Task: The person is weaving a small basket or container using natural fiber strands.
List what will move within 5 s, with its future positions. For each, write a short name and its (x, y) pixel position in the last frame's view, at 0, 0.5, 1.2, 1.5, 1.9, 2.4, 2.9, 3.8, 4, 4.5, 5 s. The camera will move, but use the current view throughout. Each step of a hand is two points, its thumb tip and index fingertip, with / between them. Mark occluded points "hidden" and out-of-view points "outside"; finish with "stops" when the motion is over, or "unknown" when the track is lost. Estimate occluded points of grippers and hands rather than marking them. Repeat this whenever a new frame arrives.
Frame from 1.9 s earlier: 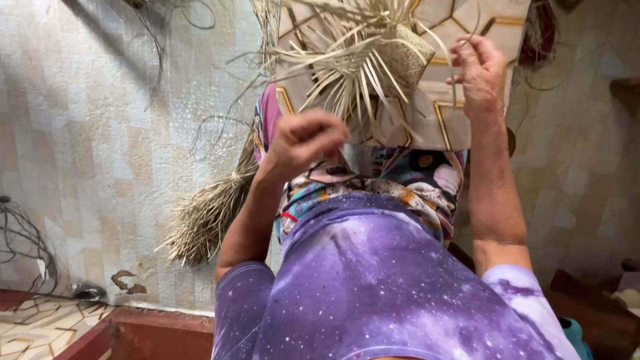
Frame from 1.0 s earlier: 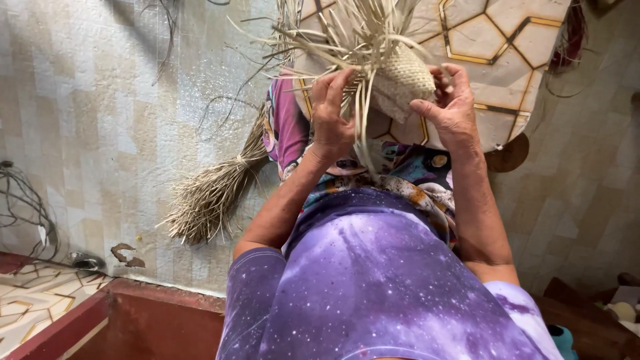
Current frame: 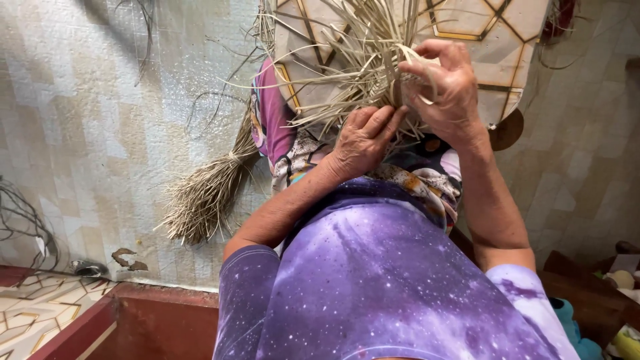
partly woven straw basket: (400, 78) (401, 83) (405, 75) (404, 78) (407, 76) (418, 86) (430, 86) (428, 97) (428, 96) (423, 96) (421, 93)
left hand: (390, 128)/(402, 109) (382, 90)/(364, 97) (369, 94)/(375, 92) (371, 95)/(373, 96) (383, 98)/(385, 98) (396, 106)/(402, 112) (403, 109)/(411, 109) (408, 116)/(410, 115) (414, 125)/(411, 125) (407, 119)/(416, 119) (407, 117)/(409, 121)
right hand: (403, 80)/(405, 62) (396, 104)/(394, 104) (404, 106)/(399, 107) (405, 111)/(403, 105) (412, 110)/(404, 106) (416, 108)/(416, 101) (406, 119)/(411, 116) (422, 133)/(422, 138) (428, 121)/(415, 109) (420, 109)/(417, 105) (407, 122)/(414, 118)

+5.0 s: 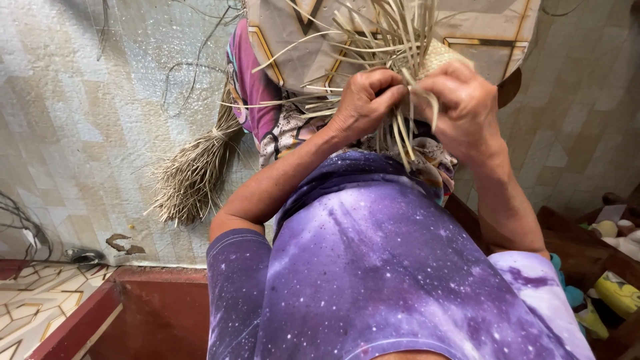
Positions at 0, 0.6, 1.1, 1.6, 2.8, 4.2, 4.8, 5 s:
partly woven straw basket: (422, 64) (429, 69) (426, 68) (421, 76) (436, 61) (423, 56) stops
left hand: (404, 88)/(405, 93) (409, 95)/(403, 100) (414, 93)/(406, 99) (416, 95)/(409, 104) (420, 82)/(422, 81) (414, 62)/(404, 78) (421, 69)/(401, 54) (407, 68)/(393, 71)
right hand: (404, 96)/(412, 90) (418, 101)/(415, 105) (414, 98)/(415, 97) (424, 77)/(426, 73) (432, 102)/(419, 105) (409, 98)/(441, 28) (413, 95)/(459, 28) (412, 92)/(461, 26)

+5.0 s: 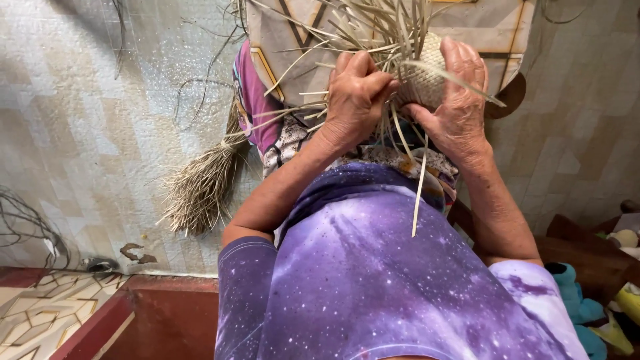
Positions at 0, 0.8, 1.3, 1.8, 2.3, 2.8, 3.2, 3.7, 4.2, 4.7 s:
partly woven straw basket: (413, 68) (410, 68) (412, 71) (421, 71) (416, 72) (404, 77) (415, 73) (422, 78) (417, 74) (409, 73)
left hand: (398, 82)/(384, 84) (389, 91)/(396, 86) (399, 93)/(399, 97) (398, 99)/(403, 100) (400, 98)/(401, 103) (399, 104)/(392, 110) (395, 95)/(397, 102) (408, 98)/(396, 109) (408, 98)/(401, 104) (406, 95)/(396, 107)
right hand: (405, 104)/(447, 41) (405, 108)/(447, 44) (403, 100)/(429, 61) (401, 107)/(401, 110) (402, 105)/(400, 108) (390, 72)/(394, 77) (399, 113)/(401, 110) (416, 122)/(434, 118) (418, 106)/(400, 99) (411, 95)/(404, 88)

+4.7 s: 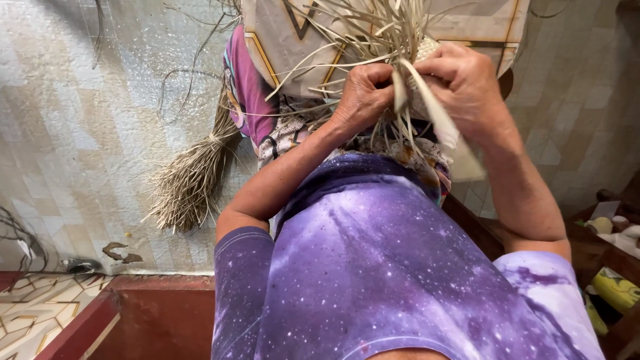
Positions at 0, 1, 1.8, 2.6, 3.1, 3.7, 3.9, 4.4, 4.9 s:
partly woven straw basket: (415, 60) (410, 64) (407, 61) (400, 49) (413, 63) (417, 43) (415, 49) (413, 55) (404, 50)
left hand: (411, 82)/(400, 95) (394, 75)/(389, 83) (393, 79)/(383, 74) (391, 73)/(378, 90) (392, 82)/(387, 88) (380, 72)/(384, 76) (382, 68)/(387, 67) (385, 79)/(386, 87) (387, 85)/(400, 75)
right hand: (417, 82)/(410, 75) (421, 95)/(445, 44) (412, 89)/(412, 73) (369, 103)/(367, 99) (417, 113)/(438, 55) (427, 89)/(462, 20) (427, 86)/(458, 25) (440, 88)/(453, 38) (399, 72)/(391, 70)

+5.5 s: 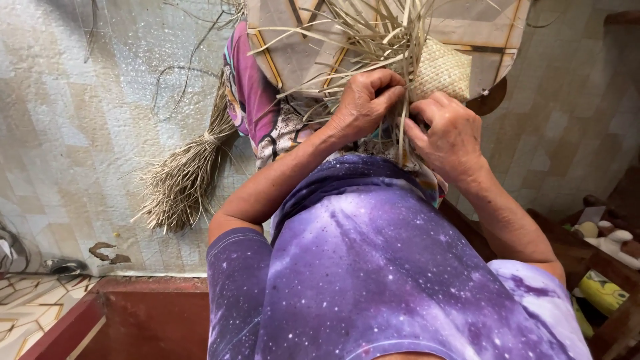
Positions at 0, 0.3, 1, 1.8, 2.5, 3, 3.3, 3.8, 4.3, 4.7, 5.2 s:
partly woven straw basket: (424, 68) (425, 67) (419, 57) (420, 62) (425, 69) (415, 76) (411, 78) (410, 78) (421, 72) (426, 62) (417, 47)
left hand: (403, 89)/(408, 89) (403, 89)/(407, 88) (399, 91)/(393, 99) (404, 93)/(405, 93) (397, 103)/(391, 107) (404, 106)/(399, 107) (407, 100)/(392, 107) (411, 101)/(389, 109) (405, 96)/(400, 104) (410, 87)/(414, 80) (402, 84)/(395, 86)
right hand: (402, 120)/(413, 110) (423, 110)/(414, 106) (416, 86)/(407, 78) (404, 97)/(409, 91) (423, 97)/(407, 90) (415, 91)/(410, 88) (419, 98)/(412, 91) (410, 100)/(414, 93) (414, 113)/(417, 115) (416, 117)/(414, 129) (394, 91)/(392, 77)

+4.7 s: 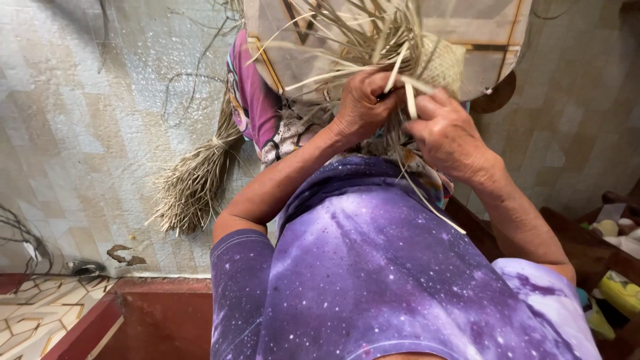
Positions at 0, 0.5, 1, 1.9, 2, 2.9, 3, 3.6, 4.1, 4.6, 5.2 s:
partly woven straw basket: (420, 64) (409, 51) (417, 57) (412, 61) (412, 59) (409, 65) (413, 63) (411, 53) (410, 56) (414, 62) (408, 58)
left hand: (405, 90)/(409, 82) (396, 87)/(390, 90) (400, 86)/(386, 94) (390, 86)/(368, 90) (387, 84)/(375, 84) (387, 100)/(390, 94) (388, 102)/(389, 97) (384, 101)/(399, 88) (393, 93)/(393, 94) (394, 95)/(393, 94) (391, 100)/(391, 103)
right hand: (412, 120)/(411, 132) (388, 95)/(385, 81) (409, 92)/(414, 74) (430, 101)/(447, 38) (429, 101)/(447, 38) (422, 102)/(457, 40) (436, 80)/(449, 65) (385, 82)/(386, 80) (403, 109)/(393, 106) (414, 118)/(405, 112) (400, 88)/(395, 73)

